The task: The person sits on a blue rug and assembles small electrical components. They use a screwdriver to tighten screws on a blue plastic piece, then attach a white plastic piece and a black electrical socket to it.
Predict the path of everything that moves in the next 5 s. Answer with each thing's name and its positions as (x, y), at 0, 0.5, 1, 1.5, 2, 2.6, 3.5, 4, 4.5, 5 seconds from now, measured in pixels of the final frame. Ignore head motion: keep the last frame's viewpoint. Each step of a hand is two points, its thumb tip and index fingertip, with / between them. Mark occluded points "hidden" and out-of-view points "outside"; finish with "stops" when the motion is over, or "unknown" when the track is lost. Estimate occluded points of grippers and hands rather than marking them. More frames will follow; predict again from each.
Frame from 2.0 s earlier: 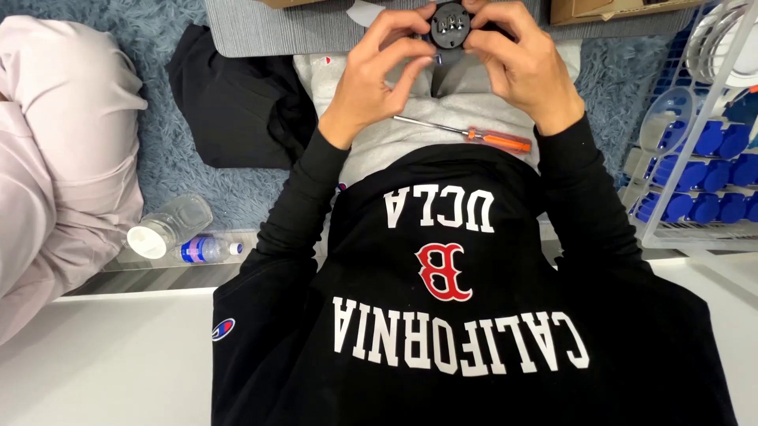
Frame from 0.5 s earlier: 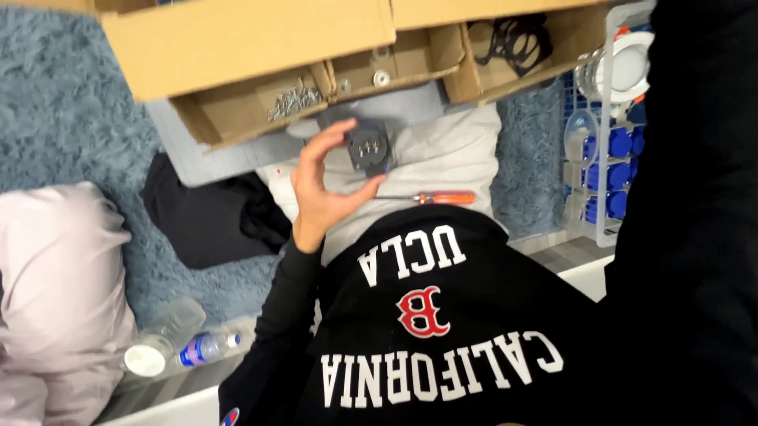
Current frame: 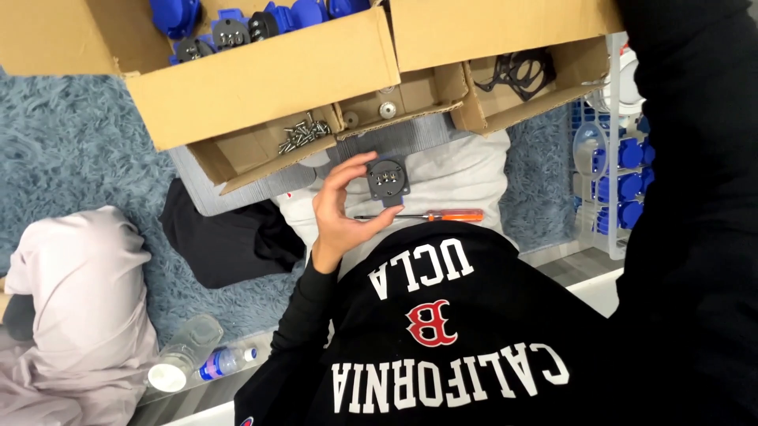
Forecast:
blue and black electrical socket: (386, 180) (352, 185) (335, 194) (341, 194) (340, 191) (365, 204) (333, 197) (322, 156) (312, 157) (312, 166)
white plastic socket housing: hidden (539, 46) (390, 164) (383, 170) (377, 168) (387, 180) (324, 171) (335, 170) (333, 169) (342, 165)
left hand: (403, 207)/(363, 168) (370, 213)/(318, 169) (366, 224)/(316, 173) (368, 226)/(322, 169) (368, 219)/(329, 166) (374, 239)/(346, 168) (353, 202)/(321, 165) (363, 171)/(316, 131) (350, 176)/(308, 132) (294, 168)/(309, 125)

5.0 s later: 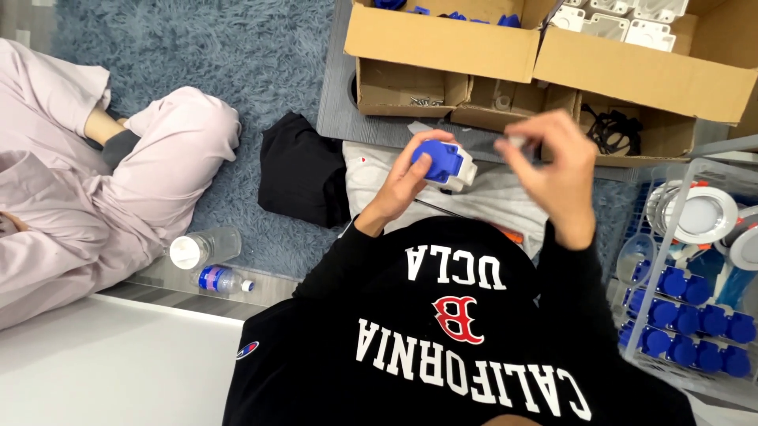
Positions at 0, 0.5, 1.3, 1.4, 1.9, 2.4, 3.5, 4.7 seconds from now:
blue and black electrical socket: (438, 161) (454, 174) (461, 179) (466, 183) (479, 188) (469, 158) (500, 164) (487, 170)
white plastic socket housing: (461, 172) (472, 167) (479, 167) (480, 166) (477, 167) (454, 163) (483, 175) (474, 175)
orange-handled screwdriver: (486, 224) (486, 224) hidden hidden hidden hidden (605, 145) hidden
small white cable gland: (515, 143) (488, 174) (491, 178) (492, 179) hidden hidden hidden hidden
left hand: (429, 153)/(451, 133) (461, 184)/(464, 147) (467, 187)/(471, 157) (473, 194)/(475, 162) (490, 205)/(490, 168) (476, 183)/(464, 140) (513, 191)/(494, 153) (494, 209)/(470, 165)
right hand: (498, 143)/(507, 132) (483, 184)/(494, 168) (485, 183)/(492, 174) (488, 180)/(493, 172) (505, 170)/(492, 178) (485, 224)/(478, 217) (632, 177)/(618, 149) unknown

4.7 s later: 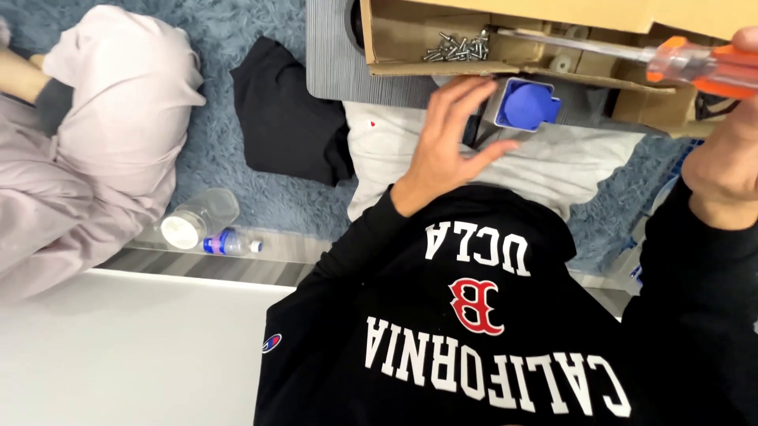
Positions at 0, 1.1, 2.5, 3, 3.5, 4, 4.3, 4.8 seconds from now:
blue and black electrical socket: (529, 105) (529, 105) (529, 105) (521, 112) (506, 94) (509, 86) stops
white plastic socket housing: (499, 112) (499, 112) hidden (504, 130) (495, 112) (495, 106) stops
orange-handled screwdriver: hidden (747, 104) outside (739, 101) (681, 65) (628, 32) (634, 58) (626, 32)
small metal screw: hidden (503, 44) (548, 130) (548, 119) (548, 109) (547, 100) (560, 118) (550, 101)
left hand: (516, 149)/(488, 89) (485, 33)/(494, 21) (556, 138)/(553, 117) (530, 141)/(524, 109) (516, 117)/(506, 95) (516, 111)/(506, 90) stops

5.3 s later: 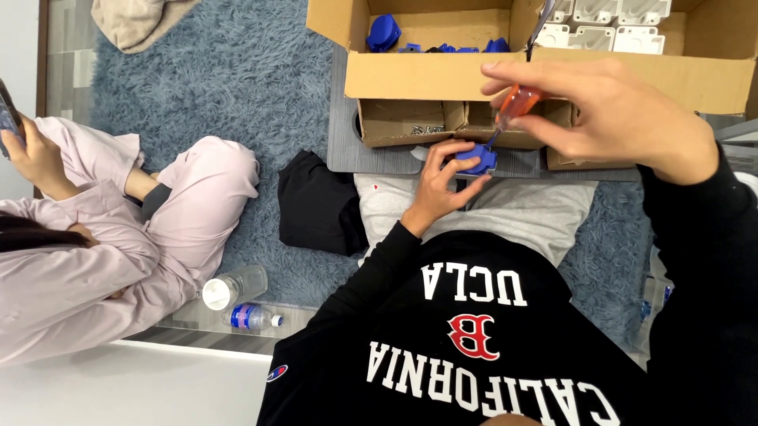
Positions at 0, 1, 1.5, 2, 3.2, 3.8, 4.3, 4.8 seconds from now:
orange-handled screwdriver: (510, 110) (515, 116) (509, 116) (518, 116) (510, 109) (512, 114) (516, 119) (545, 120)
right hand: (516, 124)/(485, 71) (494, 126)/(503, 82) (527, 120)/(492, 72) (473, 126)/(503, 72) (521, 114)/(495, 62) (487, 127)/(495, 70) (493, 122)/(512, 71) (559, 121)/(615, 67)

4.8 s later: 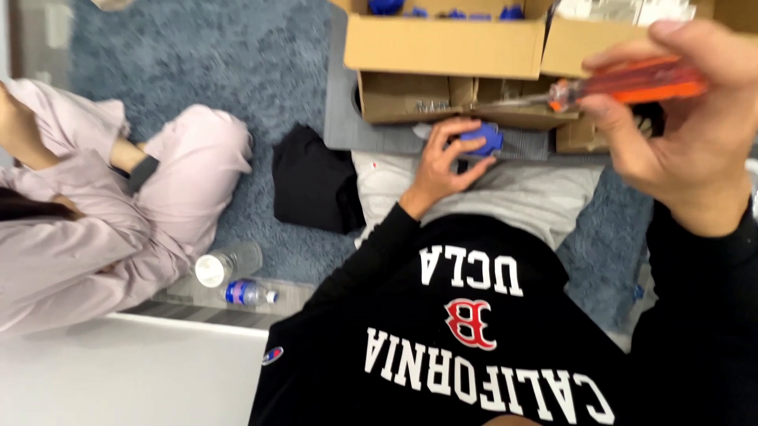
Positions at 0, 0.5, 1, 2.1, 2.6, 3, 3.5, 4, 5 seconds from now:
orange-handled screwdriver: (566, 95) (492, 100) (491, 102) (600, 147) (605, 156) (605, 151) (605, 138) (606, 139) (536, 124)
small metal screw: hidden hidden hidden (445, 142) (445, 149) (448, 148) (465, 153) (515, 151) (493, 150)
left hand: (494, 162)/(482, 142) (497, 167)/(487, 149) (498, 168)/(490, 144) (439, 149)/(439, 139) (435, 150)/(436, 144) (441, 154)/(438, 149) (463, 161)/(457, 158) (496, 173)/(486, 140) (497, 156)/(491, 128)
right hand: (581, 96)/(654, 34) (498, 118)/(509, 108) (496, 118)/(501, 99) (660, 160)/(717, 123) (669, 170)/(731, 129) (661, 164)/(725, 111) (645, 137)/(644, 111) (626, 135)/(700, 83) (533, 135)/(562, 82)

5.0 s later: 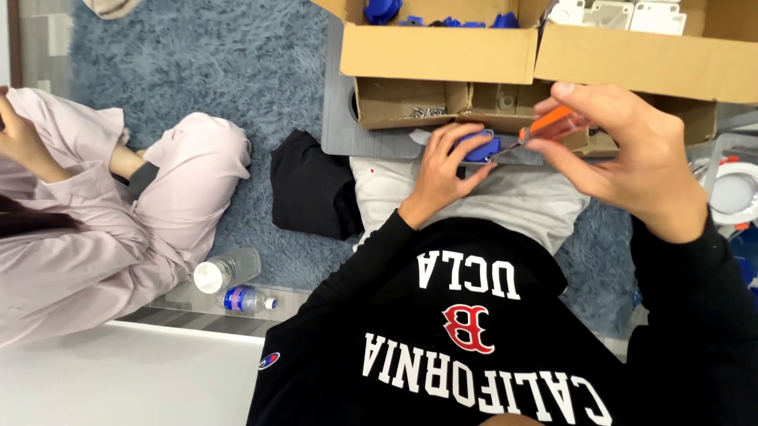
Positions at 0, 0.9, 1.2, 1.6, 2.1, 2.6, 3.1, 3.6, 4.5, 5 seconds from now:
orange-handled screwdriver: (533, 133) (527, 137) (531, 136) (526, 139) (530, 132) (522, 139) (532, 138) (519, 141) (514, 139) (531, 147)
right hand: (531, 143)/(558, 90) (526, 151)/(532, 94) (491, 151)/(543, 92) (543, 153)/(519, 95) (487, 145)/(537, 89) (532, 157)/(515, 98) (481, 141)/(523, 93) (520, 155)/(505, 104) (523, 155)/(503, 104) (480, 150)/(516, 103)

